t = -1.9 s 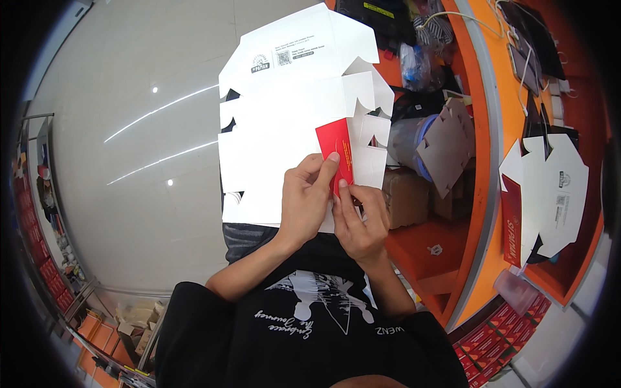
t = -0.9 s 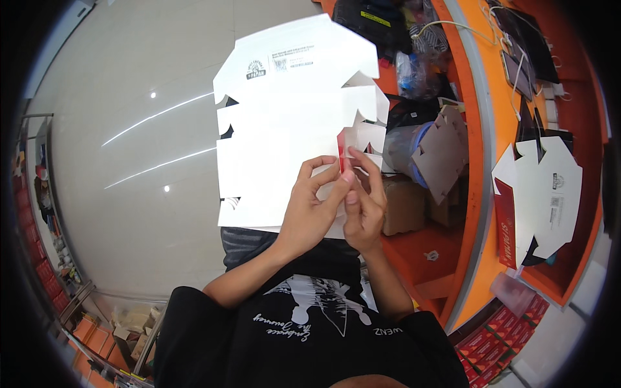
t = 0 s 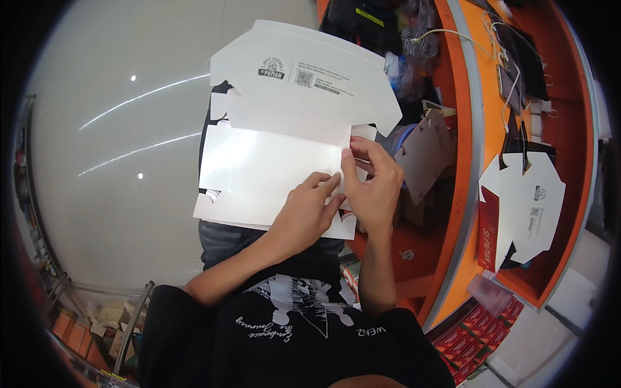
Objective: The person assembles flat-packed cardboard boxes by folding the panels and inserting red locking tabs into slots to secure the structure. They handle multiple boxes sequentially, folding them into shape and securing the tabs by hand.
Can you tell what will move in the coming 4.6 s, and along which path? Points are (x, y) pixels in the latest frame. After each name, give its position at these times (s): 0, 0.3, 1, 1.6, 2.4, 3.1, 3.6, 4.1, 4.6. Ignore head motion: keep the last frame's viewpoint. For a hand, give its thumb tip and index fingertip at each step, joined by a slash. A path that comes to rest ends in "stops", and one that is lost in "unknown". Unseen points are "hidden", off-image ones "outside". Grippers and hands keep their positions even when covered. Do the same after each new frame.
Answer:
white and red cardboard box blank: (286, 134) (279, 138) (281, 137) (286, 137) (286, 138) (305, 141) (535, 126) (507, 196) (512, 205)
left hand: (341, 197)/(339, 179) (340, 192)/(337, 176) (338, 193)/(336, 169) (340, 195)/(336, 170) (338, 193)/(336, 170) (335, 208)/(340, 176) (351, 289)/(373, 260) (342, 263)/(357, 236) (342, 254)/(355, 226)
right hand: (349, 150)/(352, 144) (353, 153)/(354, 152) (350, 156)/(348, 153) (349, 151)/(350, 149) (348, 161)/(351, 163) (332, 172)/(339, 172) (550, 203)/(552, 201) (494, 244)/(506, 246) (500, 243)/(511, 247)

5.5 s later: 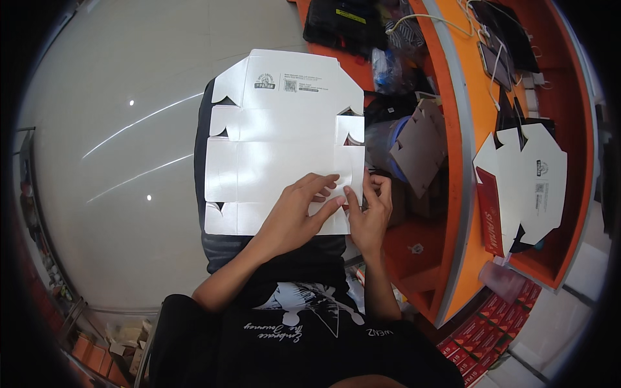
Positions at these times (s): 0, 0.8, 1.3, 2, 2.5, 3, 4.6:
white and red cardboard box blank: (284, 145) (274, 132) (266, 131) (271, 125) (277, 141) (273, 144) (535, 154)
left hand: (340, 200)/(336, 178) (309, 148)/(319, 149) (310, 153)/(320, 168) (319, 176)/(324, 174) (333, 200)/(334, 177) (333, 198)/(331, 169) (342, 260)/(356, 224)
right hand: (348, 189)/(361, 169) (325, 219)/(336, 177) (325, 212)/(329, 195) (325, 201)/(332, 176) (360, 163)/(351, 146) (332, 178)/(336, 168) (549, 207)/(549, 207)

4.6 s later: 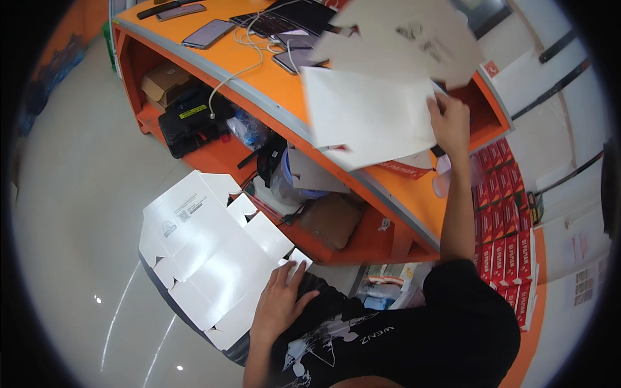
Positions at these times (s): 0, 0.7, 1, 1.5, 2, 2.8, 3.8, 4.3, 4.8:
white and red cardboard box blank: (383, 82) (398, 112) (378, 127) stops
white and red cardboard box blank: (218, 257) (218, 257) (218, 257) (218, 257) (203, 252) (202, 247) (219, 254) stops
left hand: (320, 292)/(305, 262) (311, 289)/(296, 261) (272, 286)/(258, 266) (261, 274)/(251, 262) (235, 246)/(243, 241) (248, 240)/(258, 251) (286, 255)/(272, 243) (279, 252)/(263, 237) (277, 257)/(264, 240)
right hand: (430, 101)/(432, 100) (423, 141)/(436, 130) (393, 190)/(396, 164) (288, 231)/(281, 216) (276, 274)/(255, 252) (279, 264)/(271, 257) (262, 194)/(261, 186) (256, 230)/(256, 224) (260, 239)/(262, 236)

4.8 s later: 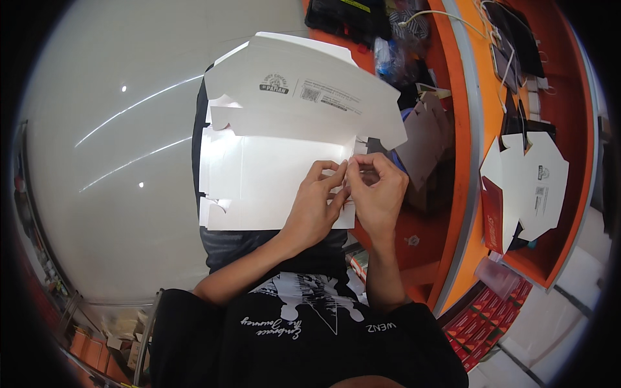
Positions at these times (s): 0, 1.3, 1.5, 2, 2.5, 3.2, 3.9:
white and red cardboard box blank: (289, 136) (508, 174) (503, 172) (505, 180) (523, 191) stops
white and red cardboard box blank: (320, 45) (320, 45) (320, 45) (320, 45) (320, 45) (281, 124) (284, 127)
left hand: (344, 190)/(347, 164) (318, 247)/(336, 204) (320, 249)/(337, 205) (326, 248)/(343, 205) (311, 217)/(314, 178) (329, 146)/(335, 145) (344, 165)/(345, 162)
right hand: (351, 163)/(353, 161) (509, 214)/(515, 219) (501, 216)/(508, 223) (500, 217)/(510, 218) (353, 185)/(376, 162) (361, 205)/(376, 177) (341, 197)/(344, 184)

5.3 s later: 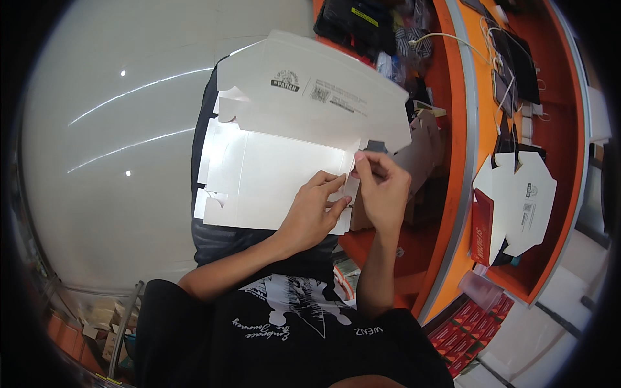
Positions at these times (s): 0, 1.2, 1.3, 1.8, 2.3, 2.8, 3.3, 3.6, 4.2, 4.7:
white and red cardboard box blank: (294, 138) (283, 138) (285, 135) (546, 194) (512, 183) (498, 201) (500, 191) (510, 207) stops
left hand: (349, 197)/(345, 178) (339, 195)/(344, 175) (341, 200)/(347, 174) (359, 281)/(384, 246) (364, 250)/(385, 219) (468, 227)/(496, 206) (460, 209)/(495, 189) (287, 143)/(284, 109) (313, 185)/(313, 171) (345, 180)/(343, 169)
right hand: (359, 160)/(358, 154) (343, 175)/(347, 173) (347, 173)/(350, 172) (536, 217)/(535, 215) (508, 223)/(511, 223) (484, 242)/(493, 242) (495, 240)/(500, 245) (390, 219)/(413, 200) (356, 184)/(370, 168) (352, 192)/(360, 177)

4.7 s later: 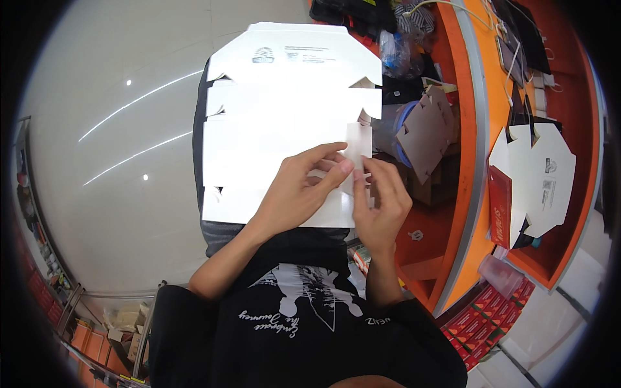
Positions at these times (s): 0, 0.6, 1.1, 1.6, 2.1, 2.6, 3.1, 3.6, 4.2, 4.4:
white and red cardboard box blank: (286, 124) (267, 116) (278, 117) (284, 112) (290, 128) (284, 129) (285, 129) (273, 146) (267, 132) (308, 108)
left hand: (344, 163)/(344, 153) (313, 127)/(320, 133) (331, 156)/(334, 154) (341, 173)/(341, 151) (344, 201)/(344, 167) (343, 191)/(343, 162) (340, 188)/(341, 158) (323, 186)/(331, 163) (330, 196)/(329, 153) (349, 251)/(352, 185)
right hand: (355, 176)/(362, 159) (353, 203)/(362, 178) (329, 189)/(334, 175) (336, 189)/(337, 159) (378, 128)/(366, 123) (351, 149)/(351, 145) (350, 146)/(349, 144) (336, 159)/(336, 154) (330, 155)/(335, 149) (390, 138)/(392, 133)

